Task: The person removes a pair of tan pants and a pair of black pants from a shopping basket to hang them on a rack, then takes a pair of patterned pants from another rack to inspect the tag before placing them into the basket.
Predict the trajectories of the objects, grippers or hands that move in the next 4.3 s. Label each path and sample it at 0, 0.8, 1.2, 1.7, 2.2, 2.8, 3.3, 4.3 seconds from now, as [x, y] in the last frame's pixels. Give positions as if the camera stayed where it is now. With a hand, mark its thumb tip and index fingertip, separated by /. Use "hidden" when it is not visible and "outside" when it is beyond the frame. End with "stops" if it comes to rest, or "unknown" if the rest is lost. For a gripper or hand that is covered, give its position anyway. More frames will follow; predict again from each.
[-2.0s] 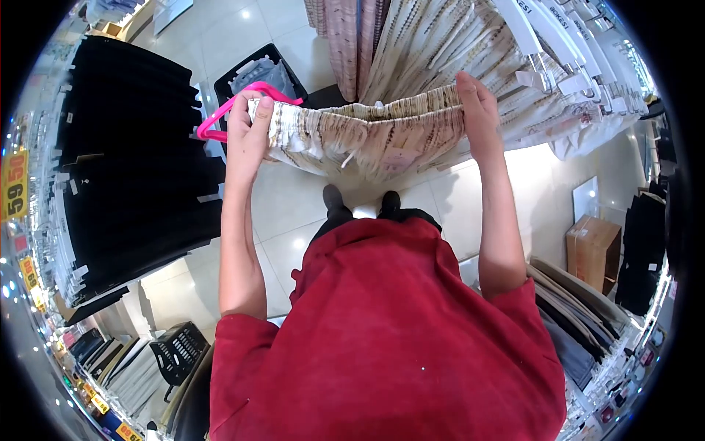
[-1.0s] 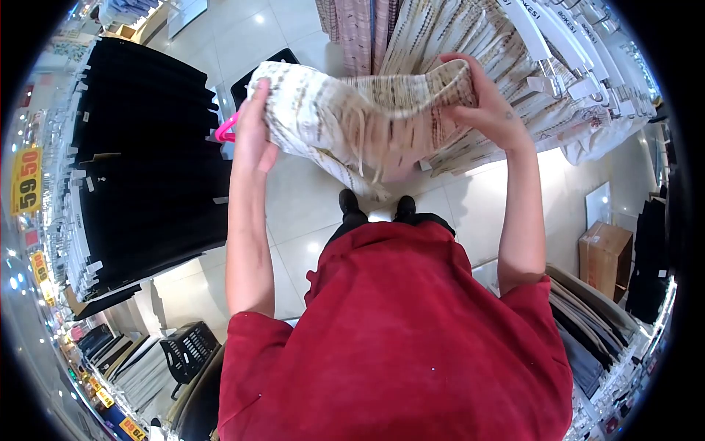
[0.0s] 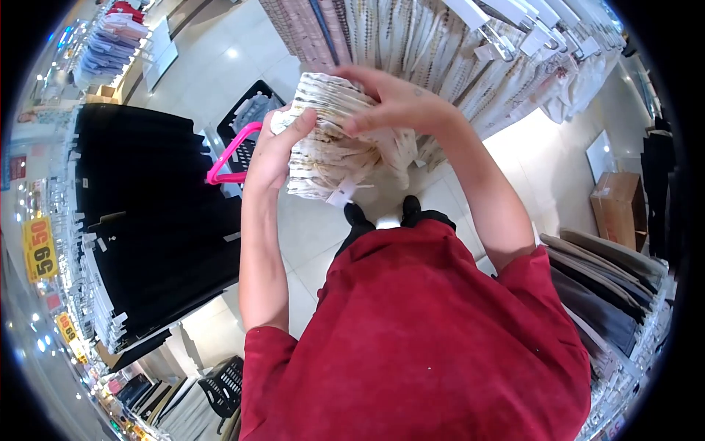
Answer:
cream patterned pants: [336, 138] [308, 142] [296, 140] [296, 136] [300, 146] [302, 145] [299, 149] [272, 162]
left hand: [313, 108]/[325, 108] [272, 91]/[291, 90] [290, 90]/[306, 93] [288, 91]/[303, 95] [291, 92]/[306, 99] [293, 101]/[311, 105] [291, 104]/[306, 110] [191, 133]/[233, 106]
right hand: [342, 123]/[332, 88] [360, 140]/[357, 123] [316, 170]/[321, 151] [311, 162]/[318, 154] [322, 164]/[321, 160] [324, 177]/[326, 160] [327, 179]/[340, 164] [337, 206]/[326, 190]

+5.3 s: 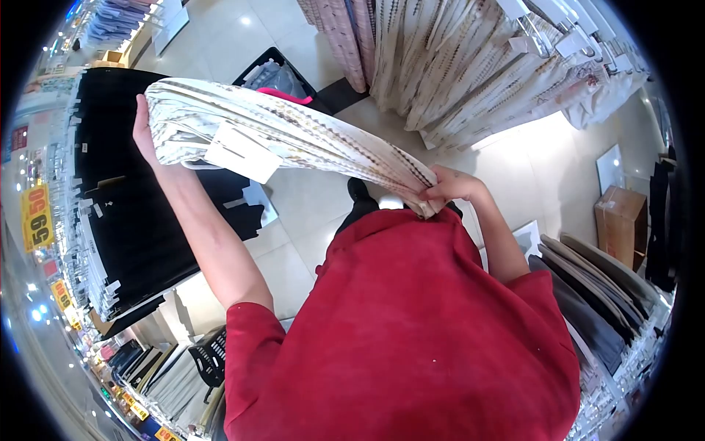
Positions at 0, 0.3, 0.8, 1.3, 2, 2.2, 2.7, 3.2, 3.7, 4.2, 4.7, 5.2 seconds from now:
cream patterned pants: [292, 135] [303, 134] [326, 134] [367, 142] [392, 136] [433, 142] [422, 148] [417, 162] [400, 163] [363, 146] [388, 150] [388, 120]
left hand: [143, 99]/[166, 83] [134, 102]/[155, 83] [115, 110]/[135, 91] [108, 113]/[124, 98] [132, 126]/[149, 117] [152, 128]/[165, 121] [370, 124]/[371, 112] [418, 148]/[418, 140] [371, 129]/[376, 121] [298, 122]/[314, 100] [419, 126]/[415, 104] [316, 126]/[302, 83]
right hand: [423, 197]/[415, 190] [442, 196]/[441, 195] [474, 198]/[475, 196] [503, 204]/[506, 201] [547, 186]/[545, 187] [560, 180]/[557, 169] [486, 162]/[470, 125] [436, 154]/[425, 132] [431, 158]/[435, 143] [495, 146]/[493, 148] [398, 160]/[396, 104] [487, 65]/[486, 49]

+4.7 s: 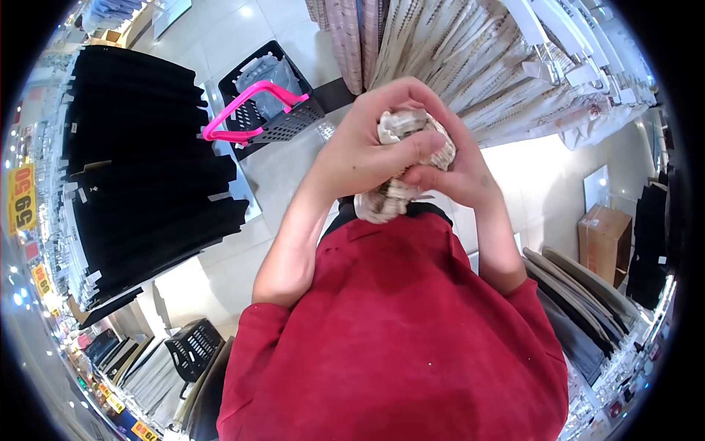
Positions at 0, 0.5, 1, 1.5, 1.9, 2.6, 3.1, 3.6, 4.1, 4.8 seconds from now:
cream patterned pants: [402, 160] [399, 128] [379, 136] [427, 105] [422, 117] [387, 177] [411, 182] [401, 179] [401, 143] [400, 144]
left hand: [438, 140]/[435, 118] [324, 126]/[314, 80] [367, 124]/[347, 61] [342, 175]/[341, 170] [292, 198]/[293, 196] [249, 219]/[250, 216] [246, 214]/[247, 213] [246, 209]/[248, 203] [245, 188]/[247, 174] [379, 169]/[387, 109]
right hand: [410, 171]/[413, 114] [503, 86]/[503, 70] [389, 132]/[387, 118] [522, 37]/[496, 25] [570, 67]/[547, 47] [633, 164]/[639, 146] [647, 196]/[642, 168] [646, 196]/[639, 169] [647, 199]/[641, 172] [405, 151]/[411, 130]

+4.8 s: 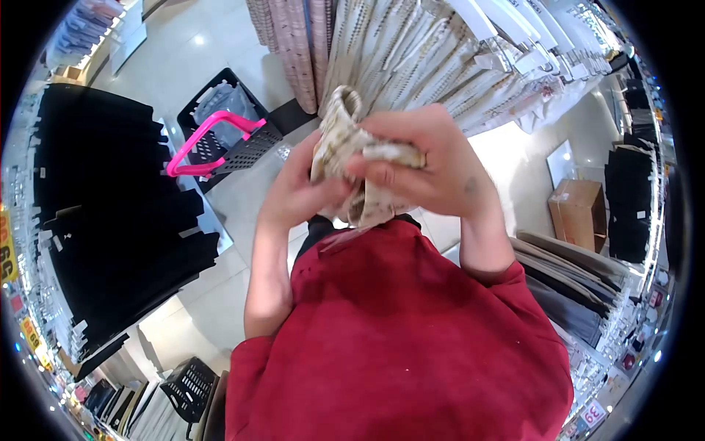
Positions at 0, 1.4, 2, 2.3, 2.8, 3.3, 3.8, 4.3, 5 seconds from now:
cream patterned pants: [358, 160] [259, 179] [270, 162] [269, 161] [260, 114] [206, 174] [227, 187] [267, 146] [270, 125]
left hand: [342, 187]/[342, 127] [247, 108]/[256, 99] [258, 124]/[296, 97] [274, 115]/[300, 93] [218, 88]/[222, 72] [154, 130]/[160, 117] [191, 135]/[198, 126] [251, 92]/[236, 84] [206, 107]/[185, 92]
right hand: [364, 167]/[367, 145] [305, 278]/[285, 271] [309, 208]/[304, 177] [326, 188]/[327, 150] [343, 155]/[362, 100] [296, 301]/[252, 272] [293, 294]/[264, 279] [302, 208]/[310, 152] [362, 116]/[356, 90]

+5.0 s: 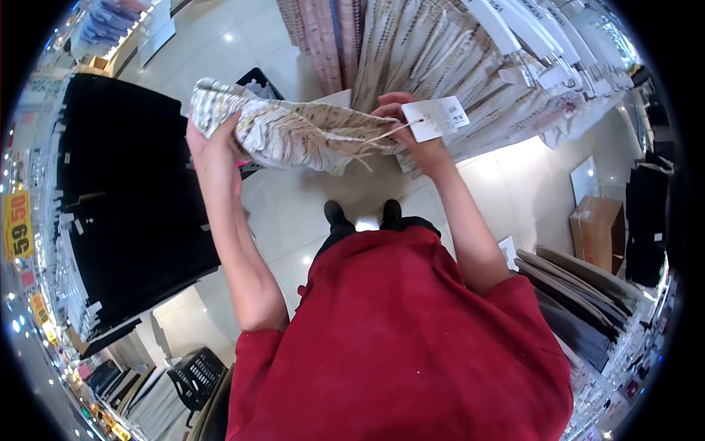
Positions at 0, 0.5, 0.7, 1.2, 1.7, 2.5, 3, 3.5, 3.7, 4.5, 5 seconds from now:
cream patterned pants: [297, 130] [305, 142] [340, 135] [319, 120] [302, 127] [299, 131] [296, 162] [304, 139] [315, 133] [350, 90] [350, 106]
left hand: [235, 110]/[215, 93] [242, 110]/[234, 95] [337, 137]/[308, 98] [313, 139]/[322, 107] [277, 124]/[303, 101] [235, 120]/[256, 94] [239, 143]/[248, 92] [234, 126]/[218, 110] [247, 123]/[227, 108] [358, 154]/[357, 115] [312, 151]/[329, 140]
right hand: [387, 126]/[383, 100] [380, 150]/[385, 110] [383, 147]/[391, 102] [388, 141]/[384, 105] [387, 152]/[386, 133] [399, 199]/[401, 203] [351, 160]/[335, 135] [383, 107]/[398, 103] [391, 92]/[398, 81] [364, 92]/[363, 59] unknown

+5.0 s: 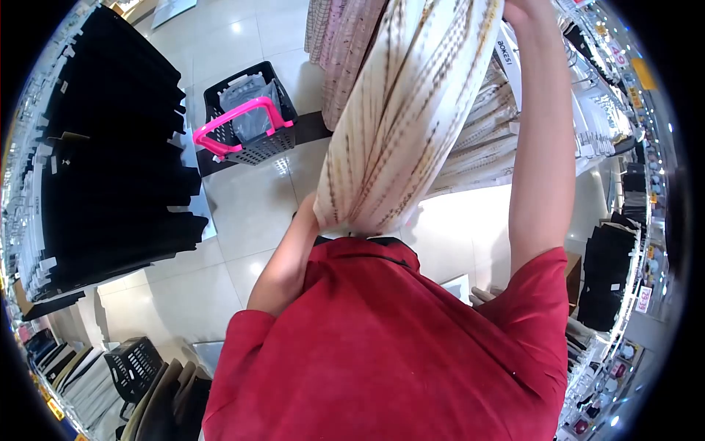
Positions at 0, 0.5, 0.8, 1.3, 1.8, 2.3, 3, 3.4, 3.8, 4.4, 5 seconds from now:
cream patterned pants: [402, 116] [352, 174] [254, 158] [246, 223] [239, 158] [261, 54] [240, 55] [267, 55] [249, 89] [239, 80] [232, 76]
clear plastic bag: [250, 107] [250, 107] [250, 107] [250, 107] [250, 107] [250, 107] [250, 107] [250, 107] [249, 99] [224, 74] [229, 73]
left hand: [338, 148]/[348, 144] [276, 209]/[277, 130] [185, 69]/[213, 70] [224, 170]/[238, 175] [244, 155]/[266, 149] [254, 91]/[274, 90] [243, 68]/[262, 65] [250, 95]/[245, 100] [245, 111]/[246, 111] [227, 89]/[232, 85] [208, 86]/[208, 83]
right hand: outside [329, 116]/[324, 104] [310, 172]/[294, 162] [268, 207]/[267, 195] [271, 151]/[271, 135] [291, 56]/[291, 52] [246, 67]/[253, 61] [280, 54]/[285, 63] [259, 89]/[265, 95] [241, 80]/[241, 88] [254, 86]/[260, 84]

